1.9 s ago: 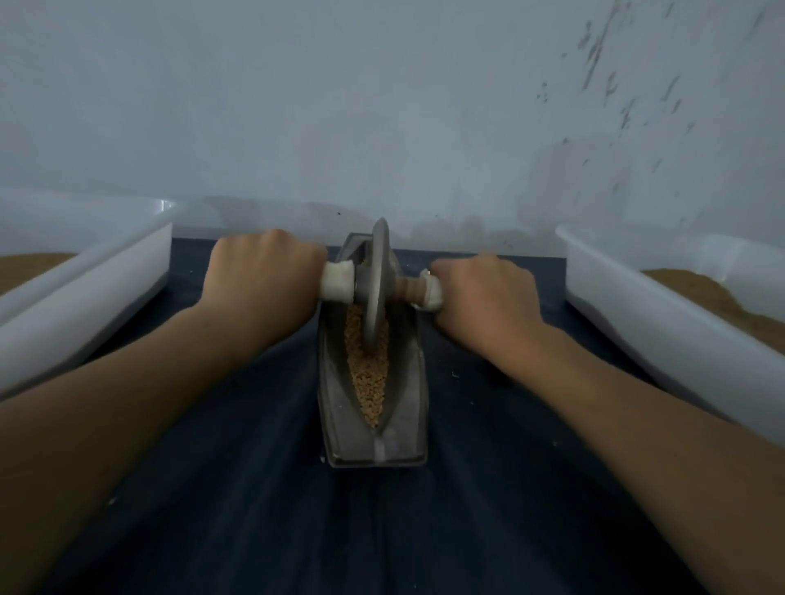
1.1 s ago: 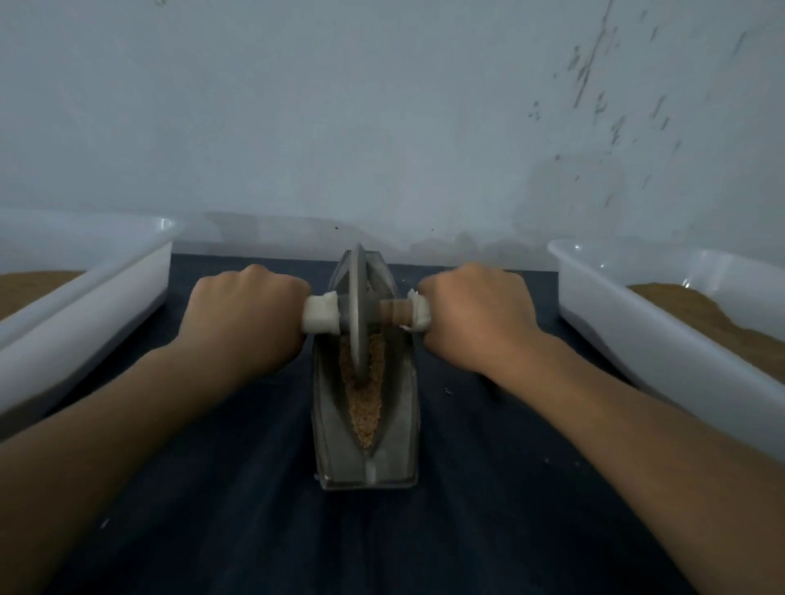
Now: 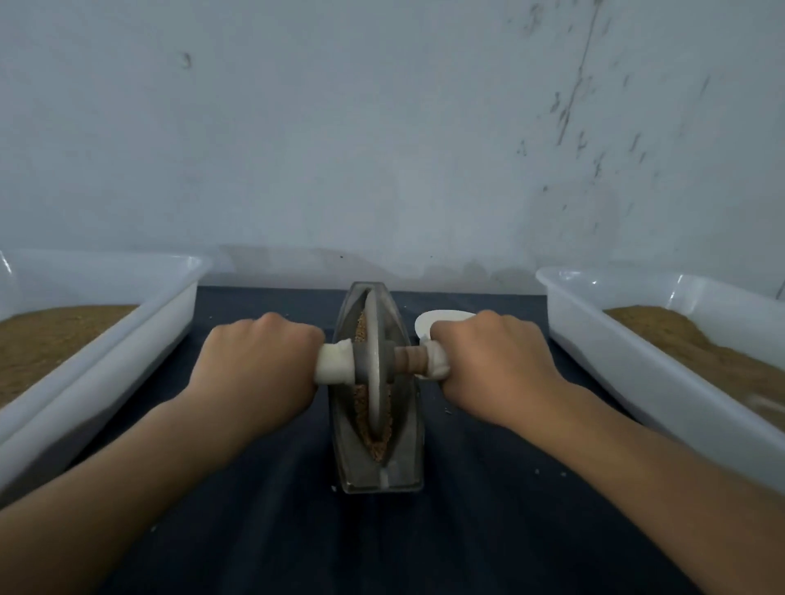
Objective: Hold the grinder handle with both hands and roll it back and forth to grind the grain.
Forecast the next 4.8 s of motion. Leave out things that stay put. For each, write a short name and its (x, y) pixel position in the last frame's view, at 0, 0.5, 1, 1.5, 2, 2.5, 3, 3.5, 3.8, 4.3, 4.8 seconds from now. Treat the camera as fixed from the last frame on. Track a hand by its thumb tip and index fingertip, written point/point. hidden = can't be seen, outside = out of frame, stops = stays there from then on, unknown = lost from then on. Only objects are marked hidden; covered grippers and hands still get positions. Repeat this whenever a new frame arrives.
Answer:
metal grinding wheel with wooden handles: (374, 361) (379, 312) (372, 340) (379, 372) (373, 362) (381, 373) (374, 353) (367, 335) (367, 332) (370, 322) (378, 317)
left hand: (305, 365)/(295, 363) (316, 305)/(316, 307) (310, 343)/(307, 338) (295, 370)/(300, 363) (281, 365)/(286, 357) (294, 372)/(297, 370) (288, 366)/(293, 361) (292, 344)/(292, 346) (295, 341)/(294, 344) (302, 326)/(300, 327) (300, 309)/(308, 312)
right hand: (459, 380)/(458, 366) (414, 321)/(431, 323) (433, 345)/(433, 337) (458, 378)/(465, 369) (471, 369)/(466, 357) (477, 413)/(470, 388) (447, 354)/(442, 349) (428, 332)/(435, 327) (428, 326)/(431, 321) (427, 324)/(433, 320) (433, 329)/(436, 325)

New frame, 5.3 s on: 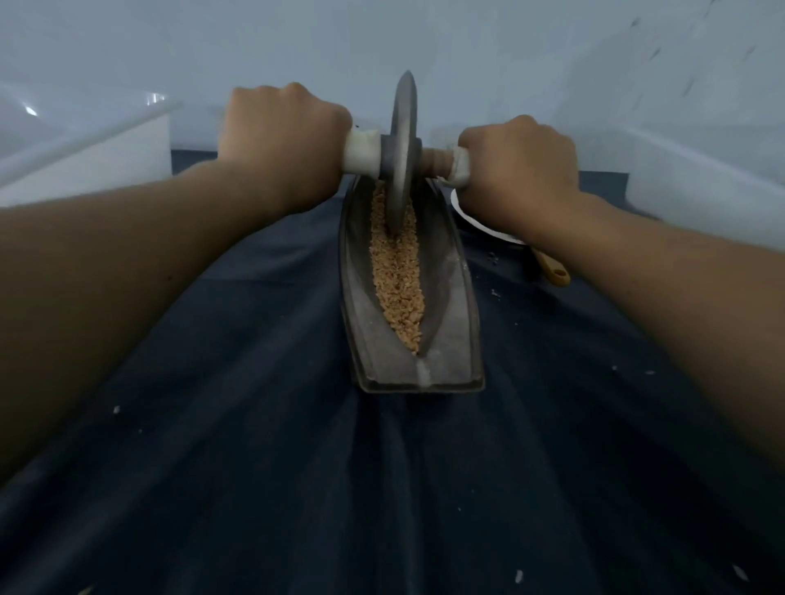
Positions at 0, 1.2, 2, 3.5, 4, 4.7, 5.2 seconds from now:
metal grinding wheel with wooden handles: (402, 156) (401, 164) (398, 161) (386, 167) (416, 229) (430, 234) (395, 168)
left hand: (314, 151)/(314, 148) (332, 170)/(328, 162) (316, 174)/(313, 160) (327, 183)/(319, 183) (307, 230)/(294, 215) (292, 238)/(292, 218) (330, 172)/(322, 168)
right hand: (480, 177)/(480, 171) (467, 186)/(480, 180) (460, 179)/(484, 170) (463, 180)/(481, 171) (522, 253)/(547, 226) (521, 240)/(549, 245) (466, 174)/(480, 171)

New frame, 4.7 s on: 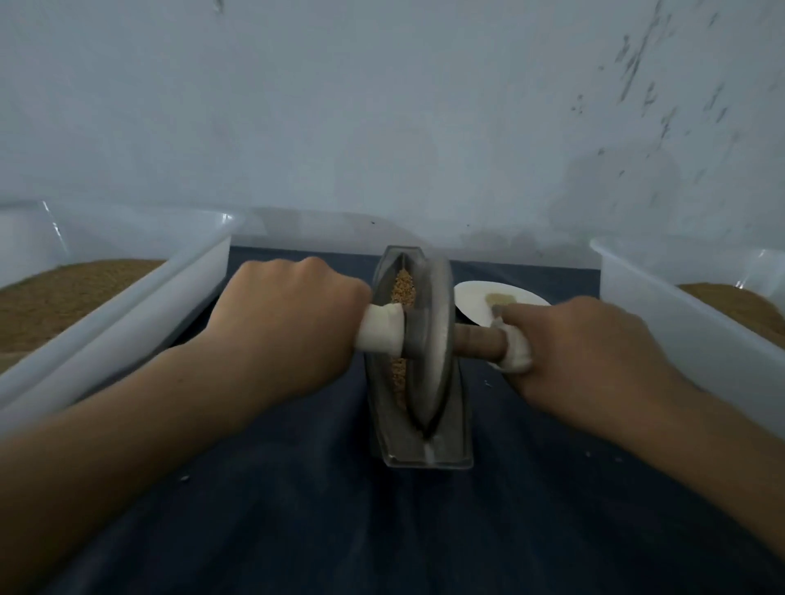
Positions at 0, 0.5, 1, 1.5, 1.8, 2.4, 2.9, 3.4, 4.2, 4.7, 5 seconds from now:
metal grinding wheel with wooden handles: (433, 336) (406, 275) (414, 310) (420, 325) (422, 312) (433, 337) (406, 293) (419, 278) (412, 266) (424, 330) (413, 269)
left hand: (326, 335)/(329, 322) (355, 277)/(348, 273) (339, 312)/(337, 308) (346, 324)/(339, 311) (347, 305)/(345, 297) (328, 338)/(330, 313) (348, 294)/(340, 293) (355, 266)/(356, 263) (349, 265)/(351, 263) (334, 329)/(337, 315) (353, 262)/(355, 260)
right hand: (503, 343)/(526, 347) (463, 280)/(474, 278) (467, 311)/(487, 312) (487, 332)/(507, 330) (473, 316)/(494, 321) (508, 348)/(525, 350) (469, 302)/(481, 297) (464, 291)/(475, 293) (465, 275)/(468, 275) (494, 348)/(507, 334) (454, 281)/(458, 279)

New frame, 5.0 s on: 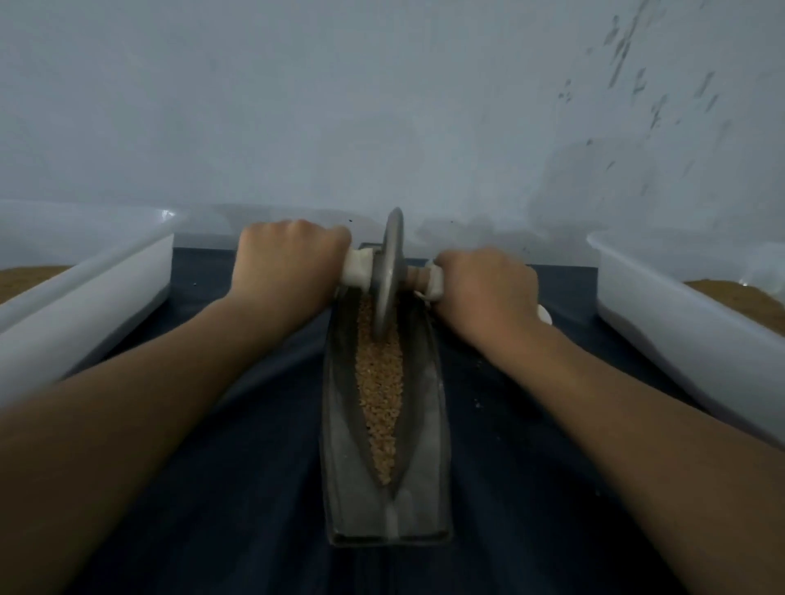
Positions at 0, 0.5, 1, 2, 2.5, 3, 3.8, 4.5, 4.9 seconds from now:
metal grinding wheel with wooden handles: (389, 272) (394, 349) (393, 313) (396, 354) (390, 318) (383, 277) (387, 274) (384, 270) (397, 359)
left hand: (318, 266)/(319, 263) (275, 358)/(275, 338) (315, 300)/(315, 291) (285, 358)/(272, 348) (306, 318)/(303, 310) (321, 277)/(319, 268) (315, 275)/(315, 266) (319, 274)/(313, 264) (263, 385)/(261, 359)
right hand: (436, 285)/(440, 282) (482, 368)/(497, 348) (453, 324)/(464, 322) (493, 375)/(513, 359) (453, 326)/(465, 323) (438, 286)/(446, 286) (450, 278)/(449, 274) (450, 273)/(448, 267) (512, 379)/(524, 359)

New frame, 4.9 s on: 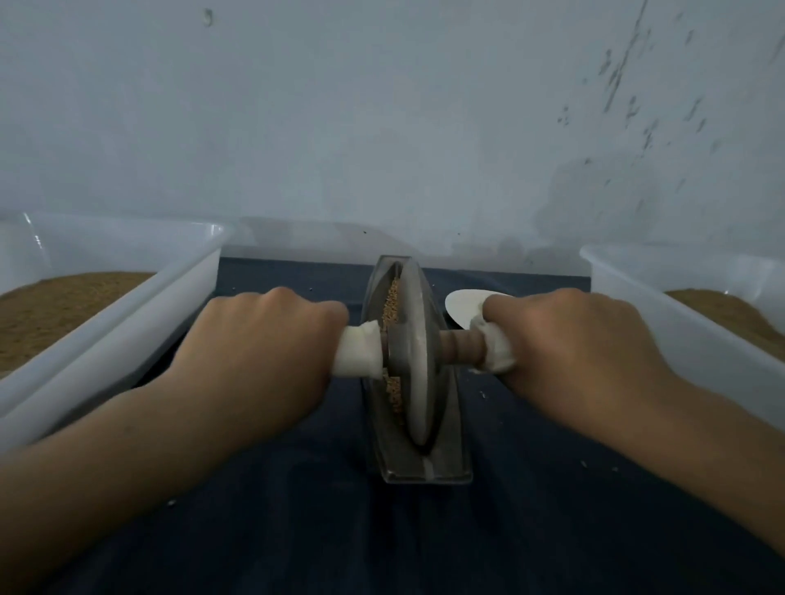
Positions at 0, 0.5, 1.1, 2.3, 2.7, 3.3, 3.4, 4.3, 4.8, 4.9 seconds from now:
metal grinding wheel with wooden handles: (418, 348) (411, 288) (401, 284) (427, 347) (405, 279) (402, 293) (401, 275) (400, 292) (405, 308) (406, 286)
left hand: (308, 369)/(312, 346) (351, 282)/(347, 272) (343, 287)/(342, 283) (311, 362)/(317, 335) (349, 275)/(348, 269) (343, 294)/(340, 287) (350, 279)/(344, 269) (348, 286)/(342, 281) (339, 301)/(335, 300) (346, 284)/(341, 282)
right hand: (512, 368)/(521, 349) (453, 291)/(460, 289) (465, 286)/(465, 284) (507, 366)/(516, 349) (458, 280)/(461, 278) (461, 299)/(468, 293) (460, 276)/(459, 273) (455, 290)/(465, 287) (463, 306)/(474, 304) (455, 288)/(464, 290)

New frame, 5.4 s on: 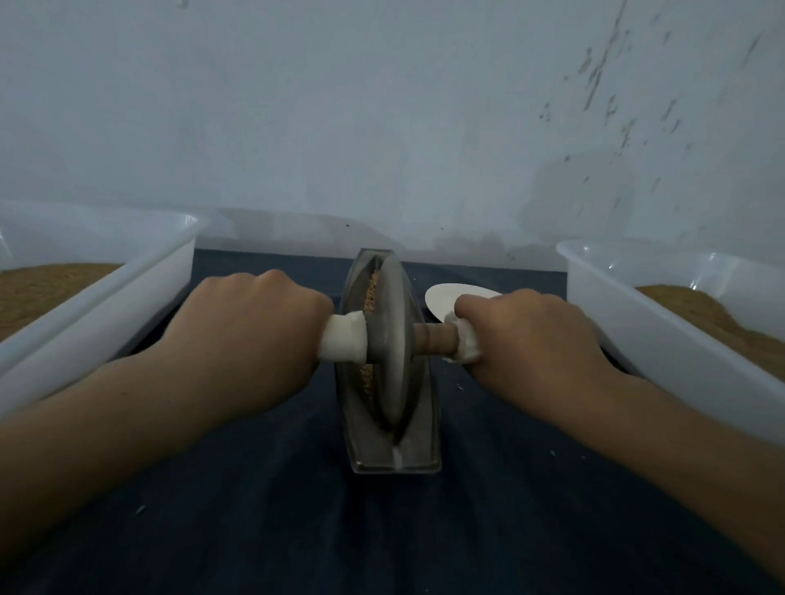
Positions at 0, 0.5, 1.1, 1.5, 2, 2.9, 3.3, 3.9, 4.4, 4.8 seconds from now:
metal grinding wheel with wooden handles: (392, 337) (382, 297) (385, 275) (401, 343) (380, 290) (387, 324) (376, 282) (385, 323) (388, 332) (380, 268)
left hand: (303, 337)/(298, 326) (324, 294)/(320, 290) (331, 275)/(326, 268) (284, 350)/(289, 329) (321, 290)/(319, 287) (311, 327)/(307, 314) (322, 289)/(315, 286) (312, 334)/(295, 325) (299, 348)/(298, 331) (331, 274)/(320, 267)
right hand: (474, 358)/(485, 341) (441, 299)/(449, 294) (439, 279)/(445, 278) (483, 375)/(496, 355) (442, 285)/(451, 287) (458, 329)/(477, 328) (446, 286)/(450, 284) (461, 331)/(477, 324) (463, 342)/(484, 334) (426, 277)/(439, 272)

